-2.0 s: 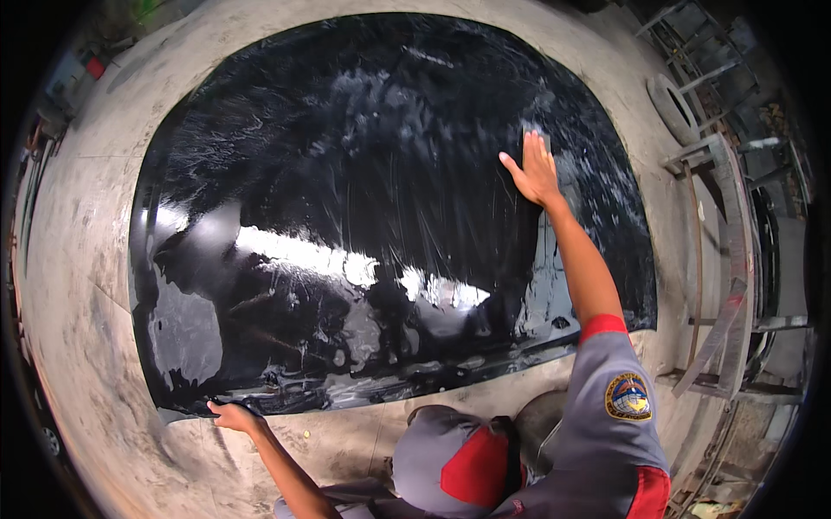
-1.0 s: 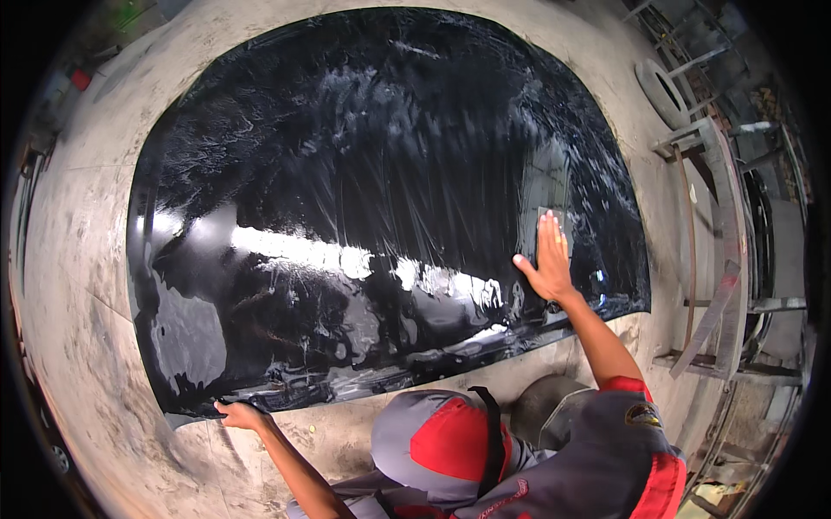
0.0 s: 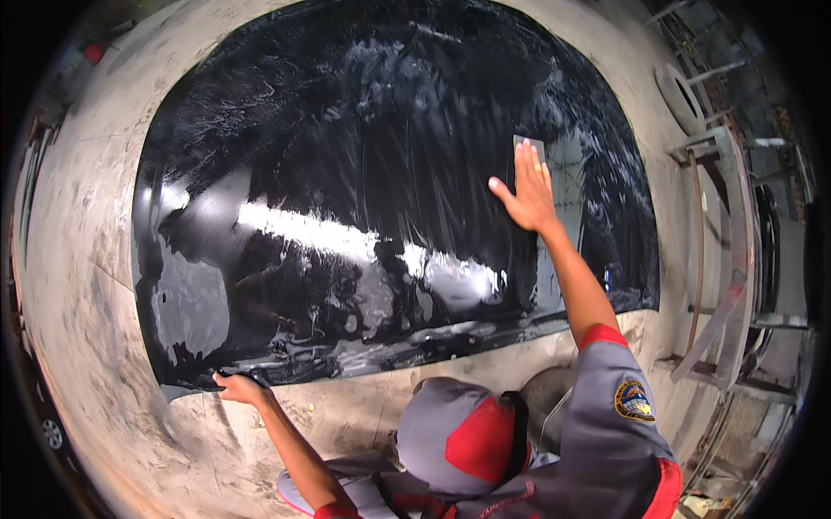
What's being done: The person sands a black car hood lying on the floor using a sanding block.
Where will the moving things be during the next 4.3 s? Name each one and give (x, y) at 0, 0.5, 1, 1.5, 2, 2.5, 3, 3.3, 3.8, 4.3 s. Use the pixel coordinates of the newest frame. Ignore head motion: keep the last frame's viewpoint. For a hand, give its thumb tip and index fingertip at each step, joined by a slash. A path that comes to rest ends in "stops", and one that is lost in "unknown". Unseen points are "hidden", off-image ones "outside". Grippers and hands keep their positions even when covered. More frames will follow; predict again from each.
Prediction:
grey rectangular sanding block: (530, 158) (483, 235) (447, 209) (386, 154) (373, 241) (406, 283) (355, 221) (441, 275) (478, 289) (560, 303)
left hand: (212, 375)/(227, 377) (204, 383)/(219, 387) (207, 378)/(223, 381) (212, 372)/(228, 365) (211, 377)/(215, 377) (210, 371)/(218, 374) (216, 366)/(223, 365) (213, 369)/(219, 369) (210, 365)/(220, 370) (200, 352)/(217, 364)
right hand: (492, 183)/(524, 145) (450, 284)/(473, 224) (420, 266)/(435, 202) (357, 202)/(372, 144) (366, 305)/(363, 243) (405, 347)/(391, 285) (352, 284)/(343, 225) (433, 318)/(426, 271) (487, 309)/(507, 288) (570, 322)/(579, 319)

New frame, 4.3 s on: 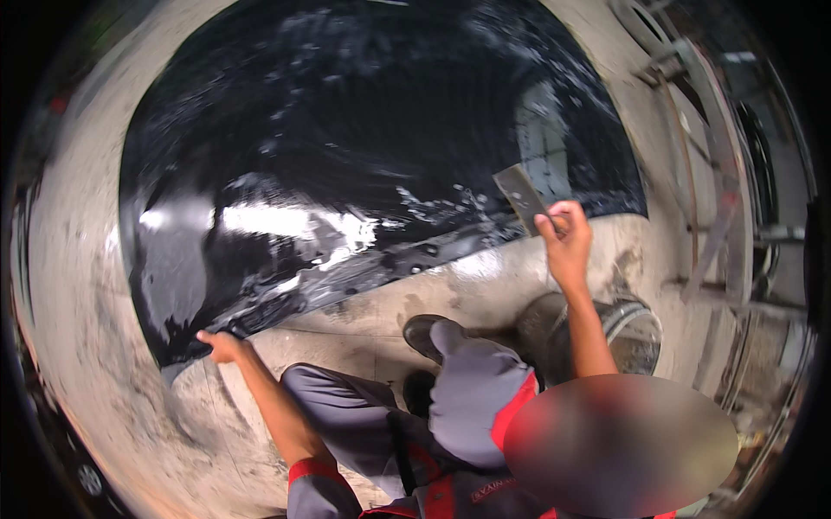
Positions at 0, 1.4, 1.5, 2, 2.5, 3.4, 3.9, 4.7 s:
grey rectangular sanding block: (523, 199) (689, 266) (620, 189) (334, 228) (299, 194) (359, 231) (294, 219) (302, 168)
left hand: (197, 330)/(217, 342) (207, 342)/(216, 344) (207, 336)/(214, 338) (208, 341)/(225, 346) (207, 337)/(228, 342) (209, 347)/(229, 352) (207, 345)/(227, 350) (210, 339)/(230, 341)
right hand: (539, 217)/(548, 212) (696, 266)/(697, 245) (633, 195)/(628, 173) (349, 258)/(315, 236) (309, 253)/(285, 196) (363, 296)/(341, 229) (304, 279)/(280, 218) (296, 224)/(286, 164)

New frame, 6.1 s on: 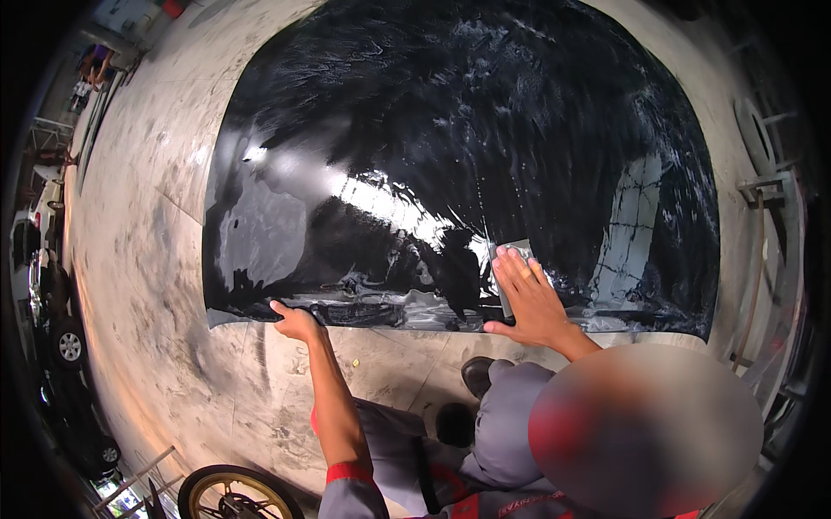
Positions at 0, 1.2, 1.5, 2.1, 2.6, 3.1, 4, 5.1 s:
grey rectangular sanding block: (517, 272) (572, 279) (565, 223) (527, 222) (576, 174) (599, 255) (619, 265) (614, 204)
left hand: (272, 301)/(288, 308) (278, 288)/(290, 299) (277, 299)/(294, 303) (269, 297)/(286, 309) (274, 294)/(292, 303) (265, 300)/(280, 309) (262, 296)/(281, 304) (300, 280)/(294, 309)
right hand: (484, 319)/(498, 254) (535, 310)/(564, 257) (529, 258)/(557, 207) (488, 266)/(515, 205) (535, 201)/(569, 157) (557, 285)/(594, 237) (579, 271)/(626, 242) (569, 229)/(604, 189)

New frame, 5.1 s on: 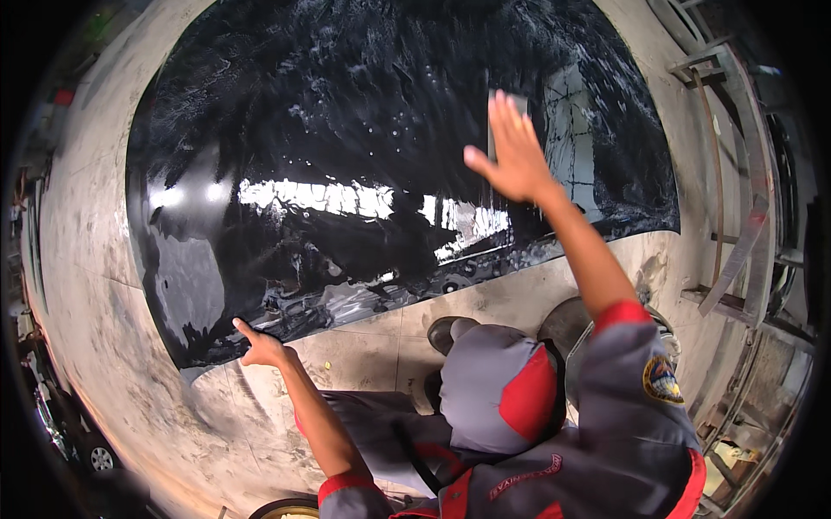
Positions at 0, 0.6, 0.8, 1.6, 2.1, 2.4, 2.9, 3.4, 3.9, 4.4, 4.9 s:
grey rectangular sanding block: (508, 125) (516, 161) (532, 163) (497, 204) (473, 157) (471, 209) (510, 119) (566, 104) (544, 166) (509, 105) (464, 38)
left hand: (233, 319)/(243, 346) (233, 321)/(241, 355) (236, 323)/(212, 341) (272, 307)/(262, 306) (280, 302)/(270, 303) (278, 303)/(264, 303) (278, 301)/(265, 300) (283, 302)/(266, 302) (278, 307)/(261, 306) (279, 307)/(270, 308) (287, 301)/(278, 301)
right hand: (465, 169)/(492, 113) (484, 193)/(510, 140) (490, 198)/(519, 147) (463, 232)/(484, 167) (441, 205)/(460, 135) (437, 257)/(450, 184) (479, 155)/(503, 100) (518, 126)/(555, 92) (504, 179)/(542, 135) (481, 134)/(504, 88) (417, 92)/(441, 45)

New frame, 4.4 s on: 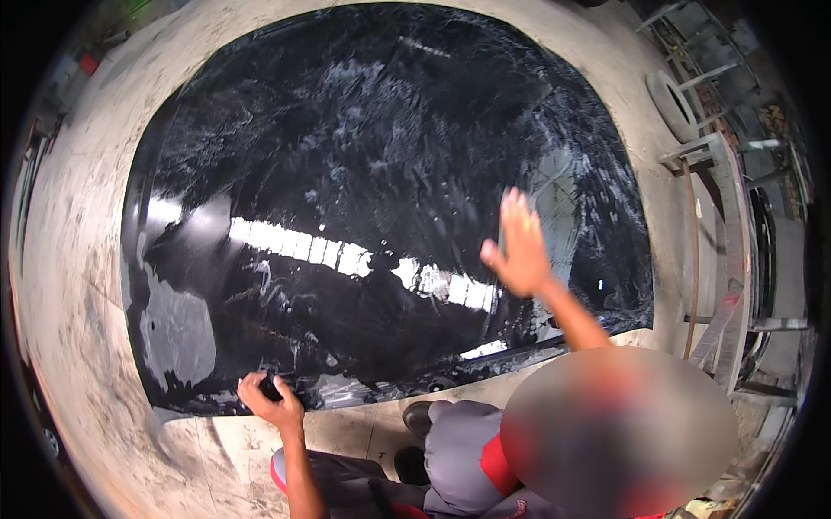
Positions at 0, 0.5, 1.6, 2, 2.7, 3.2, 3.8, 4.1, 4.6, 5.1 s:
grey rectangular sanding block: (515, 215) (486, 145) (366, 175) (341, 163) (312, 268) (299, 283) (392, 343) (360, 348) (396, 340) (331, 345)
left hand: (274, 377)/(264, 376) (281, 373)/(273, 371) (289, 373)/(275, 372) (290, 372)/(274, 369) (287, 375)/(270, 373) (277, 373)/(269, 368) (269, 384)/(259, 378) (270, 387)/(260, 381) (214, 393)/(224, 399) (210, 391)/(225, 395)
right hand: (485, 242)/(513, 197) (434, 194)/(463, 147) (346, 219)/(361, 157) (319, 213)/(333, 152) (309, 317)/(294, 250) (324, 331)/(295, 299) (400, 372)/(364, 359) (391, 378)/(354, 365) (417, 373)/(381, 353) (367, 385)/(325, 360)

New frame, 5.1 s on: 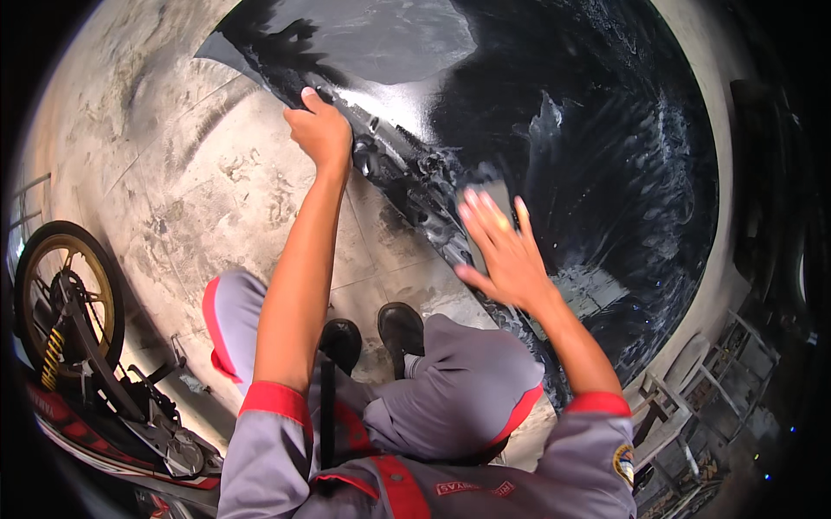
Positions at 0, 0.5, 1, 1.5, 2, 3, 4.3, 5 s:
grey rectangular sanding block: (490, 213) (511, 212) (518, 268) (521, 259) (501, 156) (518, 246) (539, 244) (591, 290)
left hand: (307, 90)/(302, 109) (337, 84)/(323, 99) (301, 98)/(295, 115) (304, 93)/(303, 112) (301, 96)/(303, 117) (300, 95)/(302, 116) (294, 92)/(292, 112) (280, 84)/(279, 110)
right hand: (465, 269)/(468, 214) (493, 261)/(489, 220) (501, 291)/(496, 253) (501, 291)/(495, 250) (488, 204)/(487, 159) (494, 270)/(498, 228) (511, 273)/(519, 235) (570, 292)/(592, 275)

